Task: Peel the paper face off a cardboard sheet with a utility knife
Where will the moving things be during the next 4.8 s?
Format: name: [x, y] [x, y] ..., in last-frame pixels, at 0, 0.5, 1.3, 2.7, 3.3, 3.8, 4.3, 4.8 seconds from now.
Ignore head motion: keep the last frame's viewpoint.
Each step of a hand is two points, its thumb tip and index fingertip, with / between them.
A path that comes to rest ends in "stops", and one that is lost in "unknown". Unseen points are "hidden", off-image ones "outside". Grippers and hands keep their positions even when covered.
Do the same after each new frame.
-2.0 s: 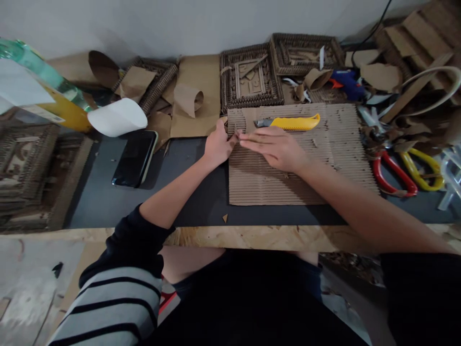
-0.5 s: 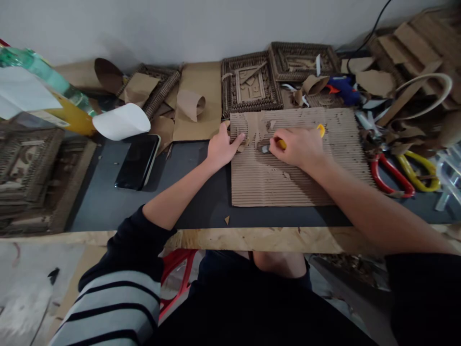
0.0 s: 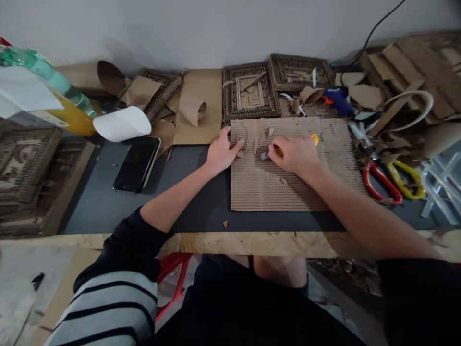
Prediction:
yellow utility knife: [290, 147] [292, 146] [306, 145] [306, 145] [301, 137] [301, 141] [295, 144] [304, 131]
right hand: [270, 145]/[271, 149] [271, 145]/[273, 151] [261, 148]/[259, 144] [273, 142]/[264, 144] [281, 137]/[286, 133] [280, 133]/[284, 143] [272, 137]/[277, 146] [265, 145]/[259, 148]

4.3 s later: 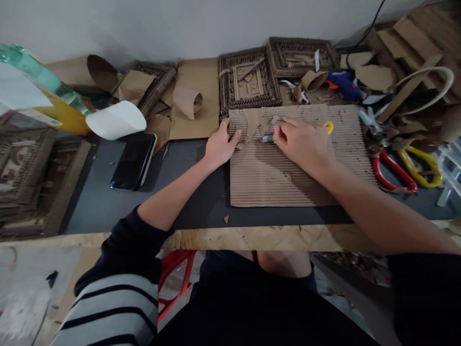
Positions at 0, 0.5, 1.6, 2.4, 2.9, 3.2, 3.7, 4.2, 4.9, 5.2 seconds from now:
yellow utility knife: [297, 134] [306, 118] [306, 118] [306, 118] [306, 118] [306, 118] [306, 118] [306, 118] [306, 115] [297, 117]
right hand: [273, 128]/[277, 138] [265, 136]/[259, 140] [266, 134]/[262, 139] [263, 134]/[261, 137] [264, 131]/[260, 135] [268, 128]/[264, 130] [275, 125]/[267, 127] [282, 123]/[273, 124] [291, 119]/[288, 111] [280, 123]/[277, 118]

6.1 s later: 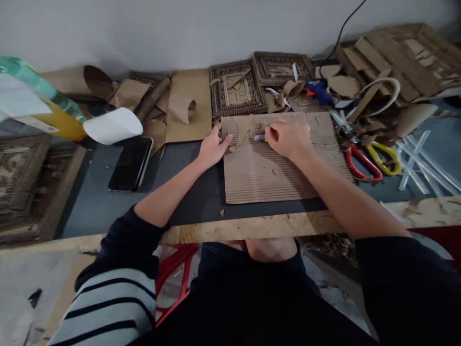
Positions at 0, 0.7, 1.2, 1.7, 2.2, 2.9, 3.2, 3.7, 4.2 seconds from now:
yellow utility knife: [281, 134] [283, 140] [289, 139] [281, 142] [283, 134] [289, 132] stops
corrugated cardboard sheet: [283, 157] [288, 156] [295, 151] [296, 157] stops
left hand: [233, 137]/[225, 137] [231, 135]/[229, 137] [235, 135]/[230, 139] [234, 145]/[226, 149] [241, 145]/[237, 137] [228, 147]/[238, 138] [225, 142]/[232, 137] stops
right hand: [266, 130]/[269, 134] [266, 132]/[266, 137] [273, 130]/[279, 139] [264, 139]/[266, 145] [266, 129]/[269, 135] [249, 145]/[248, 149] [247, 144]/[248, 148] stops

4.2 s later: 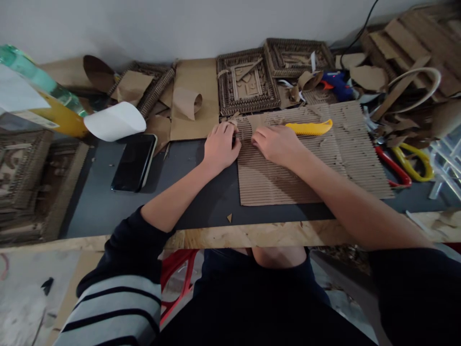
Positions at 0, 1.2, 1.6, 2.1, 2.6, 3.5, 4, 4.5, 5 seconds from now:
yellow utility knife: [303, 128] [303, 128] [303, 128] [294, 116] [291, 133] [298, 120] [306, 122] stops
left hand: [232, 139]/[237, 135] [253, 150]/[246, 128] [253, 148]/[245, 127] [253, 148]/[247, 126] [254, 150]/[246, 129] stops
right hand: [254, 140]/[253, 144] [259, 131]/[254, 135] [272, 119]/[275, 98] [277, 123]/[278, 113] [268, 131]/[278, 136] [275, 117]/[278, 118] [251, 138]/[249, 142] [254, 132]/[249, 136] [265, 122]/[255, 126]

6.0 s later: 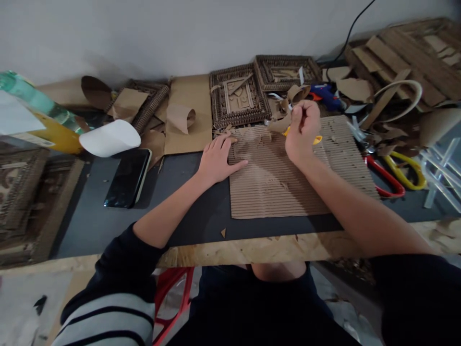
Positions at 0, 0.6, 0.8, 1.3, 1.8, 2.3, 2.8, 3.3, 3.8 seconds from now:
yellow utility knife: [300, 136] [301, 131] [308, 117] [293, 142] [284, 144] [317, 123] [294, 142] [370, 130] [312, 151]
strip of brown facing paper: [278, 124] [264, 142] [264, 142] [264, 142] [264, 142] [264, 142] [264, 142] hidden hidden
left hand: [247, 160]/[237, 141] [247, 160]/[237, 141] [247, 160]/[236, 140] [248, 164]/[237, 140] [238, 150]/[234, 142] [234, 150]/[232, 144] [223, 145]/[230, 145] [222, 146]/[233, 148] [228, 146]/[235, 146]
right hand: [276, 114]/[268, 111] [292, 139]/[294, 129] [297, 128]/[294, 115] [270, 145]/[280, 145] [274, 147]/[270, 139] [291, 124]/[292, 127] [275, 140]/[282, 141] [353, 93]/[317, 107] [293, 123]/[283, 132]

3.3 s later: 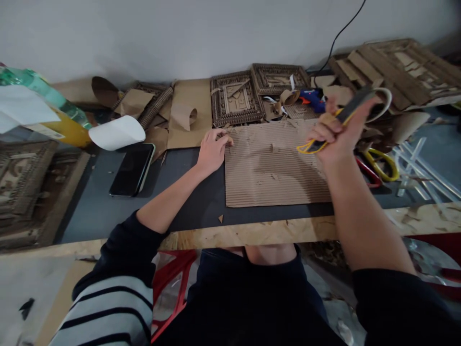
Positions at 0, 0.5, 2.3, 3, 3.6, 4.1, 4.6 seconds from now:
yellow utility knife: [337, 121] [296, 130] hidden [274, 138] [268, 140] [260, 143] [261, 142]
left hand: [221, 143]/[231, 145] [226, 143]/[233, 144] [225, 139]/[228, 142] [227, 143]/[229, 139] [222, 142]/[224, 139] [221, 143]/[225, 135] [221, 142]/[226, 141]
right hand: [332, 97]/[305, 108] [283, 121]/[276, 130] unknown

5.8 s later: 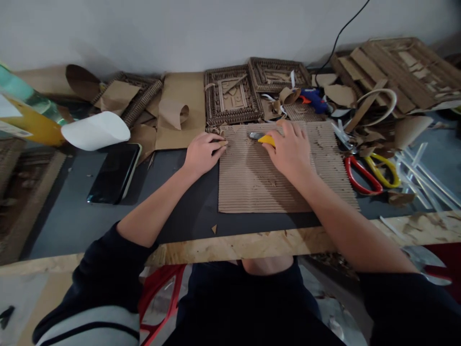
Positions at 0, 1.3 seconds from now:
yellow utility knife: [275, 141] [258, 143]
right hand: [263, 139]/[263, 136] [250, 147]/[244, 142]

